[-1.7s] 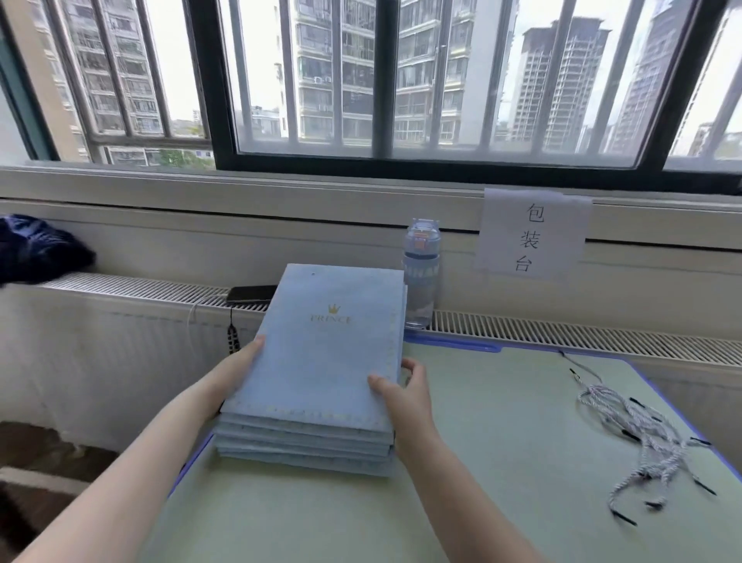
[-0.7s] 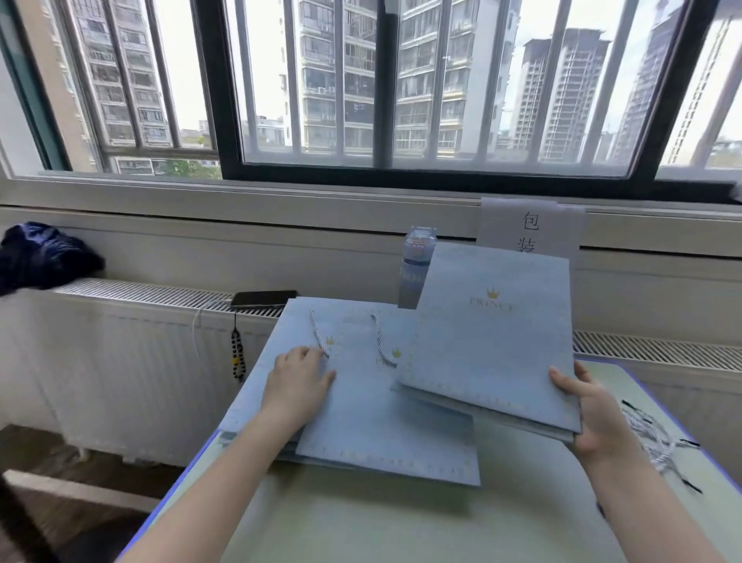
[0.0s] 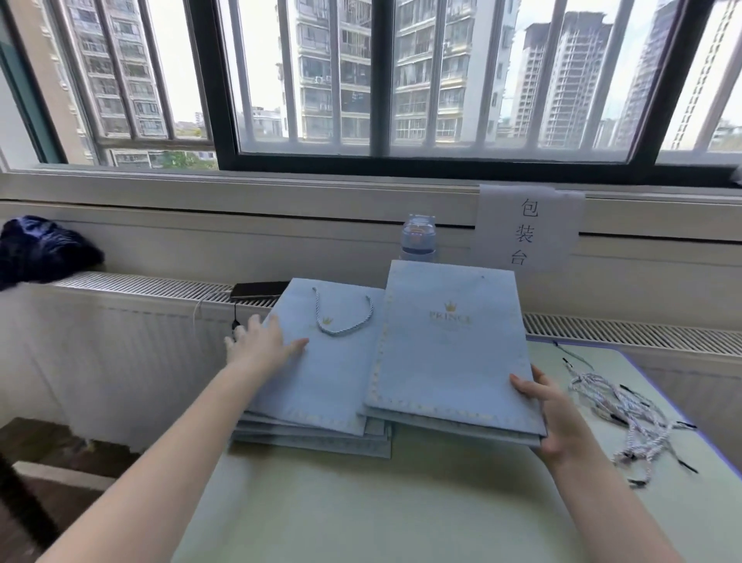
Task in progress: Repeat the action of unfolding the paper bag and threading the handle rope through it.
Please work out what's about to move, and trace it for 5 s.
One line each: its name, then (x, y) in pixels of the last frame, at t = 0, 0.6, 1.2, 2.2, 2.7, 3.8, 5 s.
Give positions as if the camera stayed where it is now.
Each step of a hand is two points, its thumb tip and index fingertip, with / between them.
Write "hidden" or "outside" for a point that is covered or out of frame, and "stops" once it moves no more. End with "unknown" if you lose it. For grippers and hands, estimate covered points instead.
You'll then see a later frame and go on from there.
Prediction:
stack of small light blue paper bags: (450, 351) (487, 313) (514, 398) (485, 393) (489, 419) stops
left hand: (301, 338)/(271, 321) (401, 323)/(387, 314) (460, 305)/(463, 292) (498, 452)/(477, 394) (478, 448)/(478, 406) outside (457, 357)/(457, 347)
right hand: (507, 378)/(498, 355) (535, 364)/(528, 334) (526, 330)/(523, 283) (546, 383)/(554, 398) (469, 507)/(449, 503) outside (610, 309)/(596, 293)

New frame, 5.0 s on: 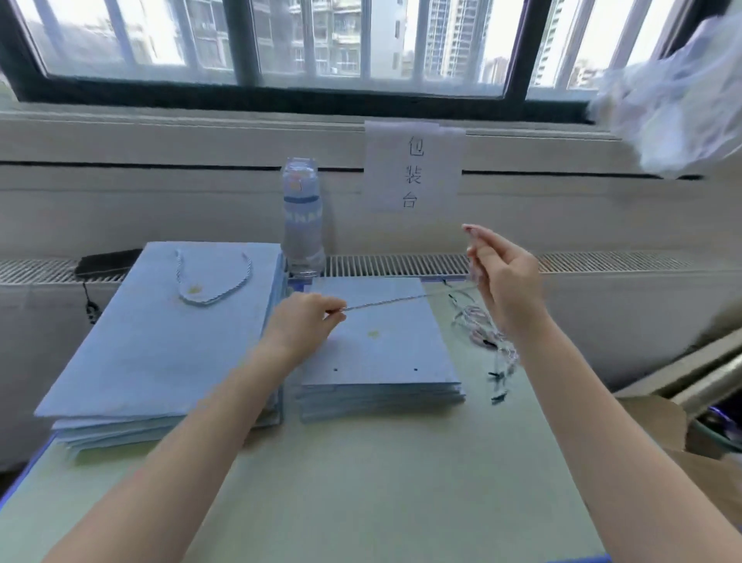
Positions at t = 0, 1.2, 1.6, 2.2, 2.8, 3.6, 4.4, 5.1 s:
twisted handle rope with black tips: (400, 300) (391, 323) (427, 341) (372, 349) (358, 349) (349, 345) (379, 313) (396, 323)
left hand: (343, 309)/(344, 298) (346, 358)/(329, 326) (362, 393)/(333, 324) (347, 363)/(345, 353) (343, 345)/(332, 356) (340, 340)/(340, 323) (338, 357)/(346, 334) (327, 349)/(338, 344)
right hand: (475, 245)/(463, 231) (367, 326)/(359, 325) (360, 361)/(352, 366) (365, 353)/(360, 355) (369, 352)/(354, 348) (353, 343)/(351, 343) (377, 348)/(372, 349) (445, 313)/(437, 311)

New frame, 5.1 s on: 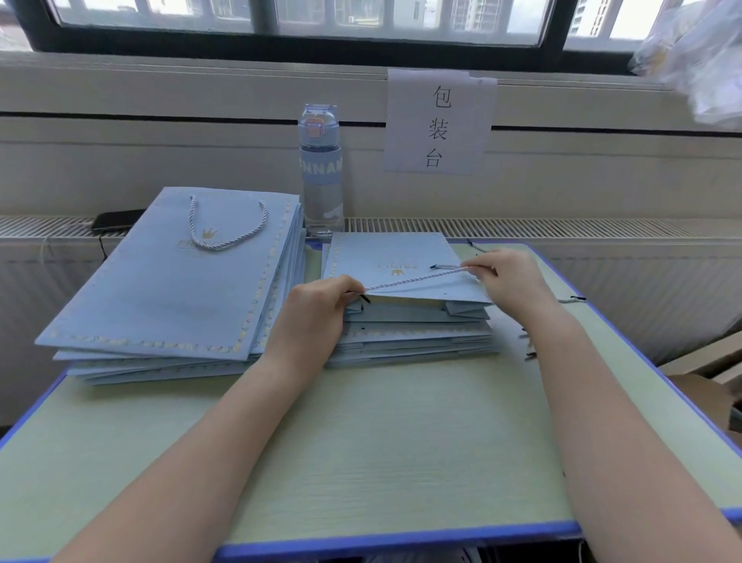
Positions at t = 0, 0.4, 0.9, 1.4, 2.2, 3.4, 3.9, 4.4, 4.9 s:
small light blue paper bag: (397, 269) (393, 264) (383, 279) (383, 277) (382, 275) (370, 269) (372, 266) (379, 258) (370, 261)
twisted handle rope with black tips: (420, 277) (434, 260) (432, 270) (399, 273) (405, 274) (414, 269) (409, 274) (418, 267) (397, 264)
left hand: (348, 296)/(360, 291) (315, 281)/(337, 271) (404, 305)/(406, 288) (395, 309)/(404, 308) (400, 281)/(396, 282) (414, 282)/(410, 285) (408, 282)/(411, 280) (405, 306)/(389, 244) (368, 268)/(369, 268)
right hand: (474, 265)/(464, 264) (538, 242)/(532, 239) (482, 253)/(466, 248) (423, 289)/(420, 283) (424, 263)/(420, 283) (424, 260)/(418, 255) (423, 264)/(417, 259) (426, 257)/(421, 257) (432, 278)/(419, 282)

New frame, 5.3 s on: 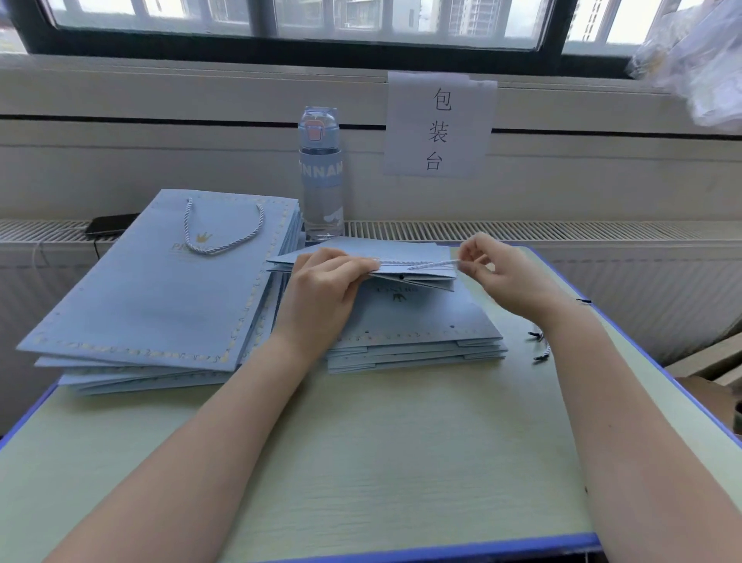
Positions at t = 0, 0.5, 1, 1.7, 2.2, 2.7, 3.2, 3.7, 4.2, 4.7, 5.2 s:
small light blue paper bag: (371, 259) (374, 256) (406, 178) (414, 247) (471, 209) (435, 225) (415, 232) (388, 258) (403, 266) (415, 286) (415, 287)
twisted handle rope with black tips: (423, 263) (398, 255) (423, 256) hidden hidden hidden (485, 277) (437, 350) (429, 368) (427, 398) (427, 398)
twisted handle rope with black tips: hidden hidden hidden hidden hidden hidden hidden hidden hidden (508, 281) (485, 234)
left hand: (362, 267)/(372, 263) (367, 251)/(372, 252) (344, 224)/(250, 183) (333, 227)/(328, 197) (399, 269)/(367, 218) (363, 273)/(384, 253) (342, 259)/(352, 240) (396, 284)/(396, 264) (380, 278)/(386, 270) (393, 331)/(393, 302) (392, 330)/(394, 306)
right hand: (459, 262)/(459, 264) (450, 281)/(434, 256) (493, 200)/(495, 196) (492, 203)/(520, 182) (538, 226)/(569, 220) (489, 206)/(530, 174) (488, 202)/(491, 200) (397, 282)/(402, 268) (418, 283)/(427, 280) (516, 286)/(509, 281) (491, 223)/(483, 224)

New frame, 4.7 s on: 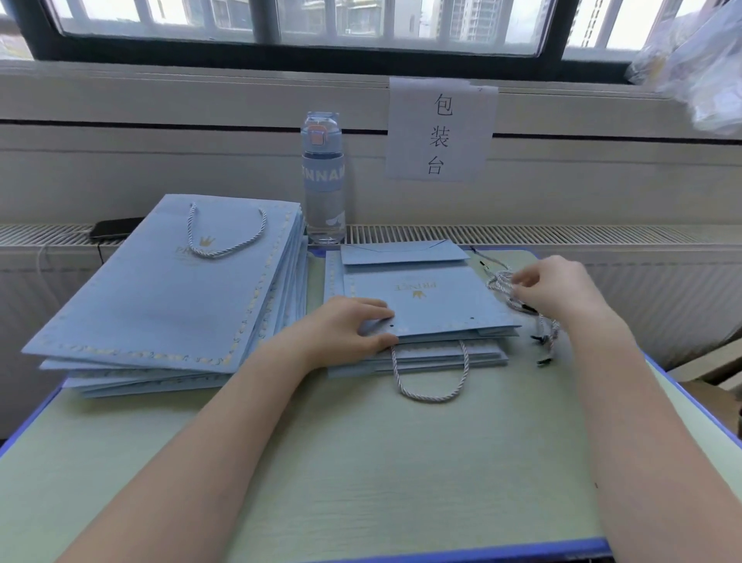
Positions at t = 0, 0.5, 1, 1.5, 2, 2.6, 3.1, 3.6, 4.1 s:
twisted handle rope with black tips: (510, 284) (488, 238) (413, 297) (400, 320) (401, 321) (409, 306) (399, 304) (395, 295) (389, 284)
left hand: (396, 334)/(396, 306) (395, 334)/(396, 310) (396, 342)/(393, 324) (386, 332)/(392, 332) (388, 334)/(385, 333) (393, 319)/(378, 330) (384, 289)/(384, 291) (376, 285)/(389, 282) (382, 277)/(372, 262)
right hand: (519, 290)/(511, 285) (493, 227)/(486, 229) (409, 310)/(402, 302) (400, 315)/(388, 319) (398, 316)/(389, 322) (402, 312)/(399, 307) (409, 298)/(392, 298) (408, 286)/(402, 271) (392, 296)/(389, 300)

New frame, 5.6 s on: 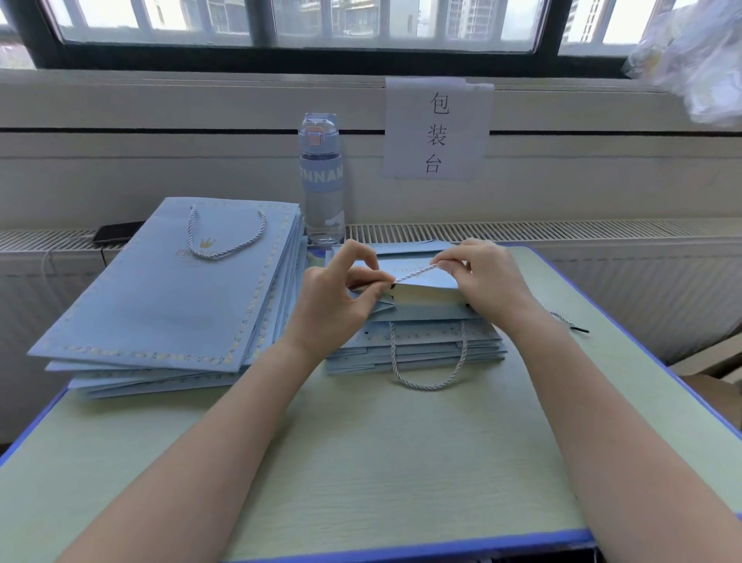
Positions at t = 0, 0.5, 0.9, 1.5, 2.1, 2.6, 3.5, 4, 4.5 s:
small light blue paper bag: (412, 273) (406, 262) (400, 281) (390, 294) (390, 291) (388, 290) (385, 286) (383, 283) (381, 281)
twisted handle rope with black tips: (427, 387) (402, 367) (387, 392) stops
twisted handle rope with black tips: (415, 273) (451, 248) (426, 272) (410, 291) (411, 291) (409, 295) (408, 293) (402, 284) (400, 276)
left hand: (383, 283)/(371, 269) (335, 251)/(331, 243) (383, 293)/(394, 283) (393, 332)/(389, 334) (410, 330)/(428, 320) (411, 329)/(424, 322) (415, 317)/(423, 313) (418, 304)/(411, 309) (405, 301)/(414, 293)
right hand: (441, 259)/(431, 260) (540, 244)/(536, 243) (470, 240)/(453, 239) (449, 274)/(433, 265) (440, 285)/(440, 284) (438, 309)/(421, 304) (441, 301)/(421, 299) (434, 288)/(432, 272) (425, 284)/(423, 262)

